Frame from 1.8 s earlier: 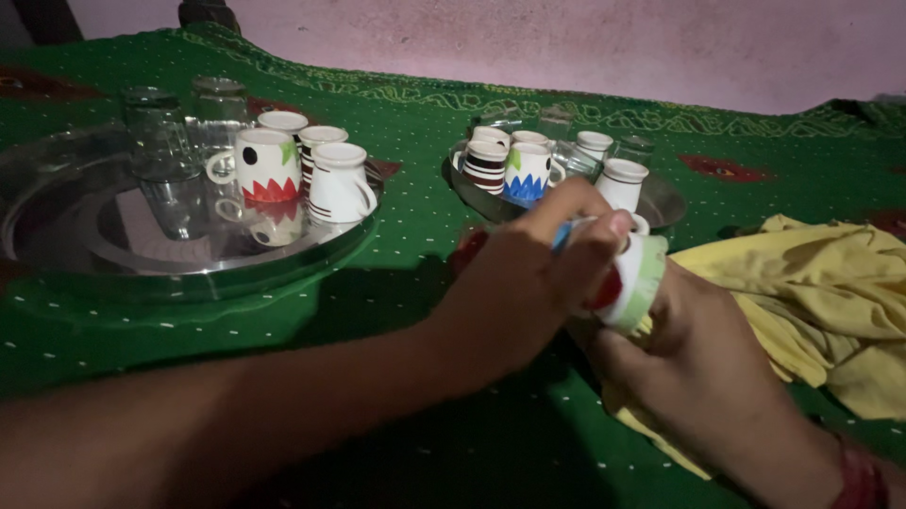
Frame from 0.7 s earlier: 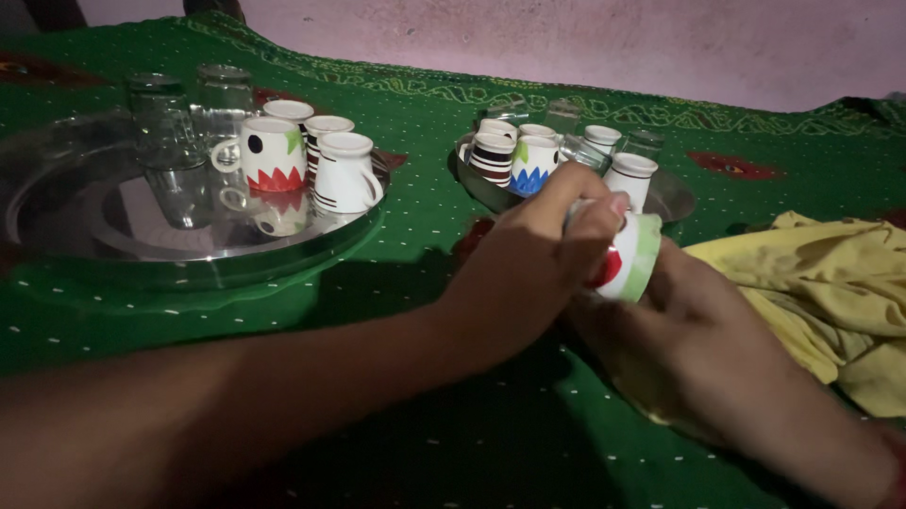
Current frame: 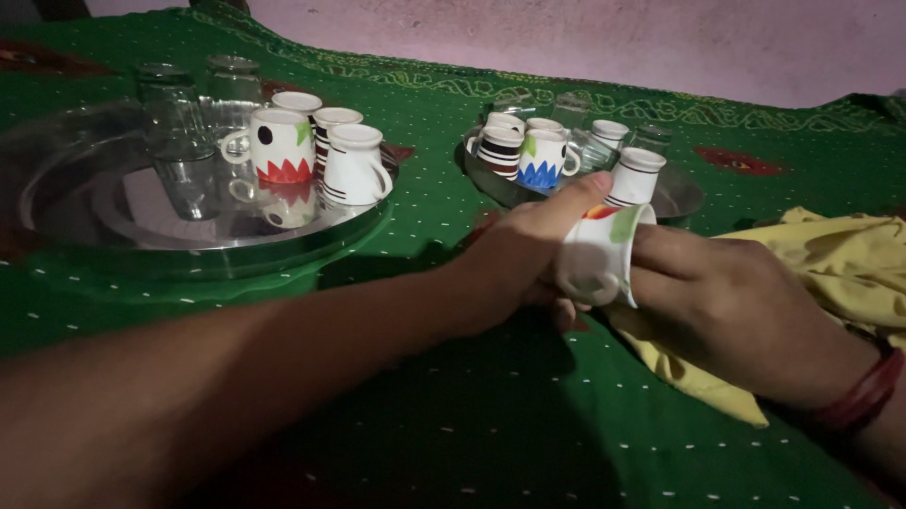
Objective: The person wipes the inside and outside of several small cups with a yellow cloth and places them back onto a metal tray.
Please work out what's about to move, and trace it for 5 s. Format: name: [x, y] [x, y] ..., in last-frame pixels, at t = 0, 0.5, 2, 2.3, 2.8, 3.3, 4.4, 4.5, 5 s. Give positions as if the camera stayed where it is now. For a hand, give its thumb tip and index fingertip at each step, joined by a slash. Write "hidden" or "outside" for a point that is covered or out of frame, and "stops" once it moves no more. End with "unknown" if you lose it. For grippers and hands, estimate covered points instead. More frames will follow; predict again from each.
white cup with green rim and blue base: [602, 254] [627, 261] [602, 249] [632, 233] [582, 280] [602, 288] [580, 267] [596, 255] [597, 262]
yellow cloth: [814, 283] [812, 293] [839, 289] [827, 282] [823, 291] [825, 290] [863, 273] stops
left hand: [593, 179]/[612, 244] [615, 201]/[617, 203] [598, 196]/[593, 200] [671, 212]/[646, 191] [580, 209]/[588, 254] [608, 255]/[603, 245] [577, 213]/[589, 222] [600, 183]/[598, 221] [594, 193]/[596, 248]
right hand: [620, 319]/[600, 274] [609, 328]/[603, 284] [619, 326]/[577, 266] [643, 281]/[618, 270] [626, 334]/[593, 301] [597, 337]/[592, 321] [609, 344]/[579, 297] [611, 336]/[571, 277] [611, 318]/[591, 273]

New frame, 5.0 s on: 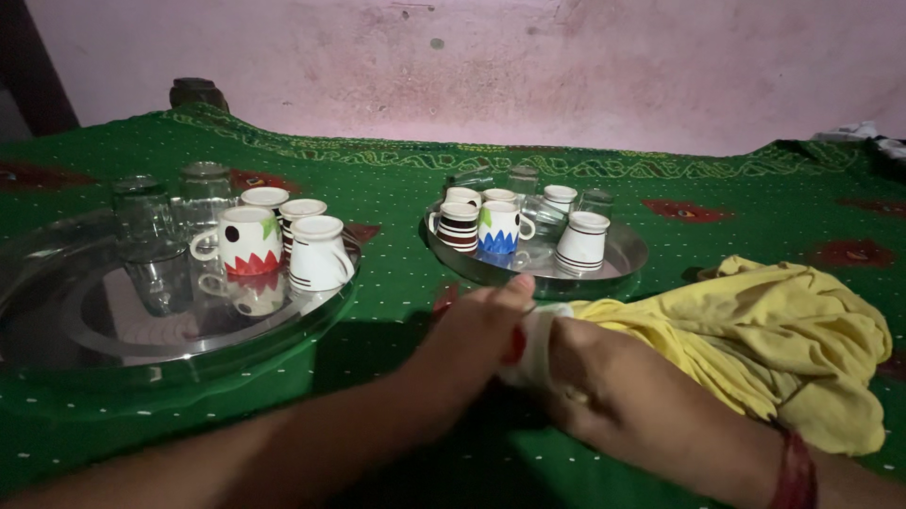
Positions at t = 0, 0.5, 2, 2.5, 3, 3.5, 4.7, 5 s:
white cup with green rim and blue base: [532, 346] [534, 346] [518, 317] [515, 209] [495, 211] [506, 195] [485, 229] [512, 195]
yellow cloth: [757, 344] [748, 340] [746, 367] [738, 327] [731, 329] [707, 312] [743, 330] [729, 319]
left hand: [522, 281]/[534, 330] [546, 279]/[533, 302] [514, 235]/[541, 283] [500, 165]/[508, 193] [475, 168]/[484, 189] [519, 165]/[491, 161] [511, 181]/[519, 202] [511, 149]/[513, 166]
right hand: [550, 404]/[528, 358] [519, 409]/[509, 377] [524, 379]/[491, 357] [519, 256]/[488, 208] [492, 268]/[484, 239] [523, 202]/[503, 194] [512, 275]/[486, 250] [489, 230]/[478, 205]

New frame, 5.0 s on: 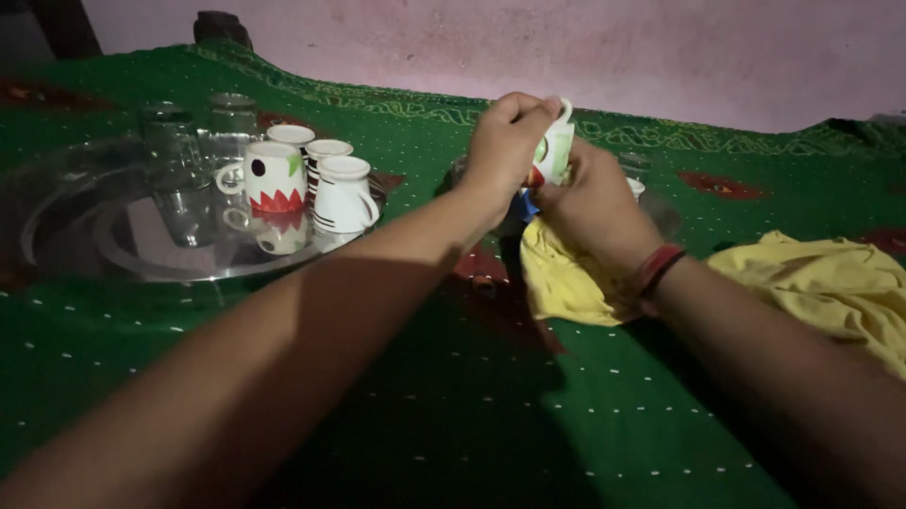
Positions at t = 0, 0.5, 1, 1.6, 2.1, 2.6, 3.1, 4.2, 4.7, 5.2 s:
white cup with green rim and blue base: [553, 150] [542, 183] [549, 174] [586, 191] [561, 169] [575, 206] [537, 193] [588, 166] [535, 165] [576, 163]
yellow cloth: [772, 286] [628, 272] [741, 286] [653, 290] [734, 277] [734, 287] [723, 300] [743, 289] [728, 305] [618, 283]
left hand: [557, 100]/[556, 120] [529, 150]/[537, 164] [553, 107]/[555, 155] [596, 129]/[588, 154] [550, 102]/[564, 148] [613, 149]/[600, 168] [587, 77]/[557, 166] [587, 149]/[587, 146] [550, 162]/[547, 165] [562, 184]/[591, 168]
right hand: [526, 184]/[517, 158] [581, 152]/[573, 161] [575, 149]/[561, 120] [607, 133]/[580, 144] [586, 140]/[558, 120] [560, 175]/[524, 197] [563, 163]/[560, 122] [599, 136]/[521, 159] [563, 159]/[548, 120] [600, 121]/[563, 118]

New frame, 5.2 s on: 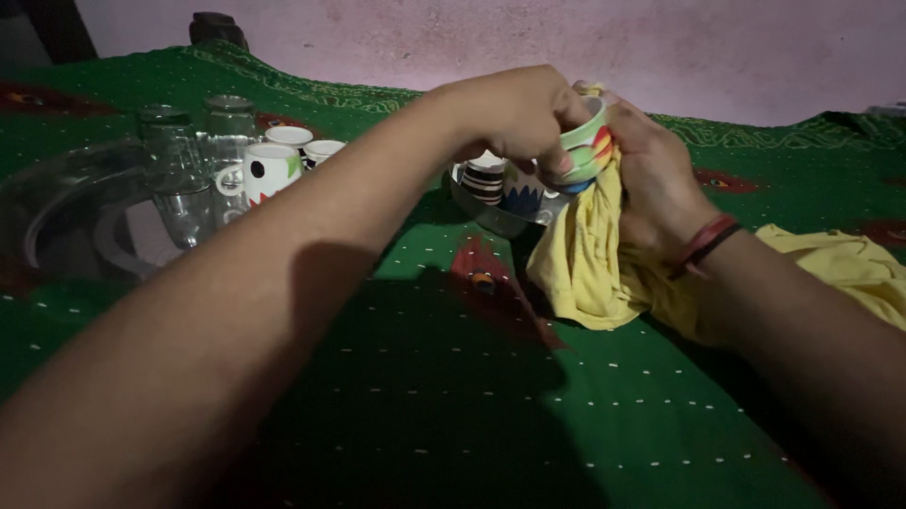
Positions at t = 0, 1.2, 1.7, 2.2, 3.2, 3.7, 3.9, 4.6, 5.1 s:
white cup with green rim and blue base: [582, 147] [627, 166] [613, 95] [587, 137] [538, 126] [535, 116] [541, 123] [547, 131] [574, 153]
yellow cloth: [623, 269] [646, 270] [618, 249] [611, 273] [731, 272] [662, 277] [663, 277] [644, 272] [615, 276]
left hand: [567, 169]/[597, 153] [597, 201]/[627, 191] [615, 117]/[627, 86] [613, 145]/[589, 156] [513, 91]/[533, 104] [516, 86]/[542, 91] [526, 85]/[549, 97] [538, 94]/[566, 110] [562, 103]/[568, 112]
right hand: [607, 104]/[569, 101] [622, 129]/[592, 145] [652, 106]/[590, 108] [607, 137]/[568, 136] [576, 139]/[567, 116] [589, 141]/[573, 121] [597, 137]/[584, 121] [599, 132]/[594, 116] [605, 98]/[573, 118]

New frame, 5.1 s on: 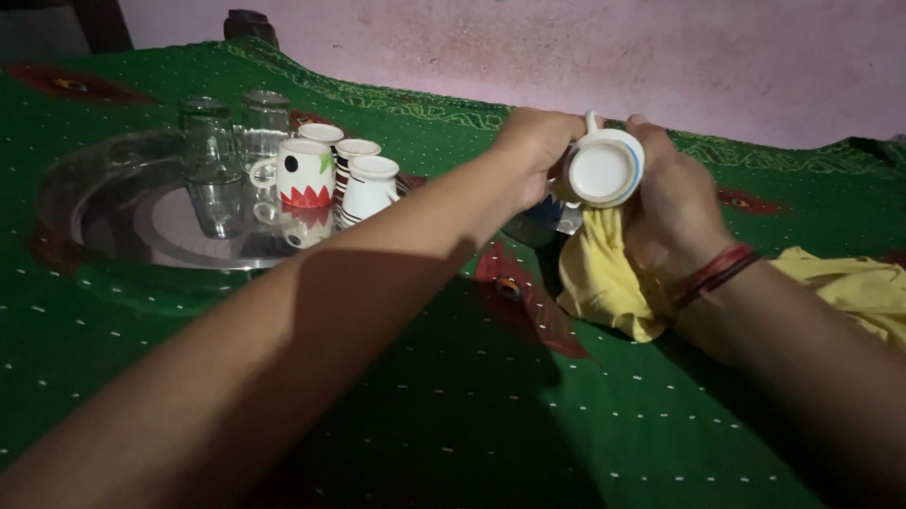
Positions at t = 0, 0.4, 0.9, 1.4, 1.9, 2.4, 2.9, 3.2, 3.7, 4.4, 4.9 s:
white cup with green rim and blue base: [603, 167] [609, 146] [584, 158] [635, 135] [586, 168] [647, 136] [591, 156] [618, 124] [652, 105] [599, 161] [607, 147]
yellow cloth: [644, 290] [636, 288] [774, 288] [673, 292] [788, 298] [642, 291] [792, 301] [777, 305] [779, 292] [777, 297] [670, 281]
left hand: [594, 118]/[599, 126] [627, 105]/[605, 128] [589, 99]/[591, 140] [644, 119]/[634, 91] [606, 103]/[602, 144] [642, 92]/[633, 102] [607, 106]/[614, 141] [641, 43]/[624, 87] [650, 50]/[630, 74] [631, 96]/[603, 130] [621, 100]/[613, 145]
right hand: [641, 114]/[606, 133] [643, 113]/[619, 138] [585, 193]/[565, 167] [605, 192]/[596, 166] [581, 187]/[553, 178] [598, 178]/[598, 150] [603, 195]/[575, 176] [592, 199]/[584, 121] [615, 147]/[611, 123] [598, 203]/[571, 167] [661, 138]/[637, 146]

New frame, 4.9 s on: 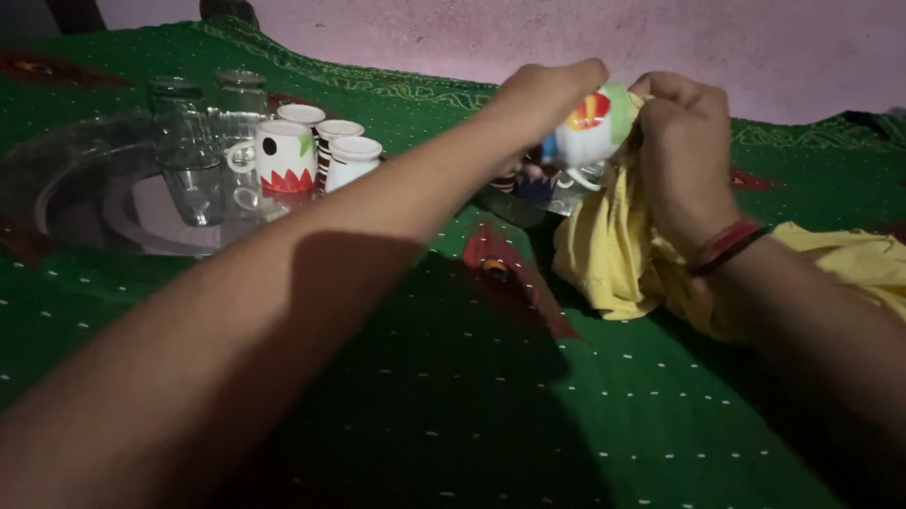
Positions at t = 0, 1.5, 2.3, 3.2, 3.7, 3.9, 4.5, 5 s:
white cup with green rim and blue base: [589, 124] [581, 123] [552, 143] [550, 147] [566, 148] [497, 209] [544, 167] [554, 171]
yellow cloth: [651, 262] [641, 246] [763, 277] [769, 267] [652, 268] [780, 279] [760, 292] [655, 270]
left hand: [602, 74]/[595, 123] [585, 60]/[580, 74] [562, 81]/[553, 127] [566, 86]/[575, 132] [583, 112]/[590, 106] [567, 116]/[546, 167] [602, 110]/[592, 139] [576, 130]/[579, 153]
right hand: [643, 114]/[618, 122] [578, 164]/[566, 136] [558, 198]/[536, 132] [564, 217]/[552, 173] [591, 167]/[573, 159] [535, 251]/[496, 227] [561, 213]/[529, 176] [571, 167]/[553, 173]

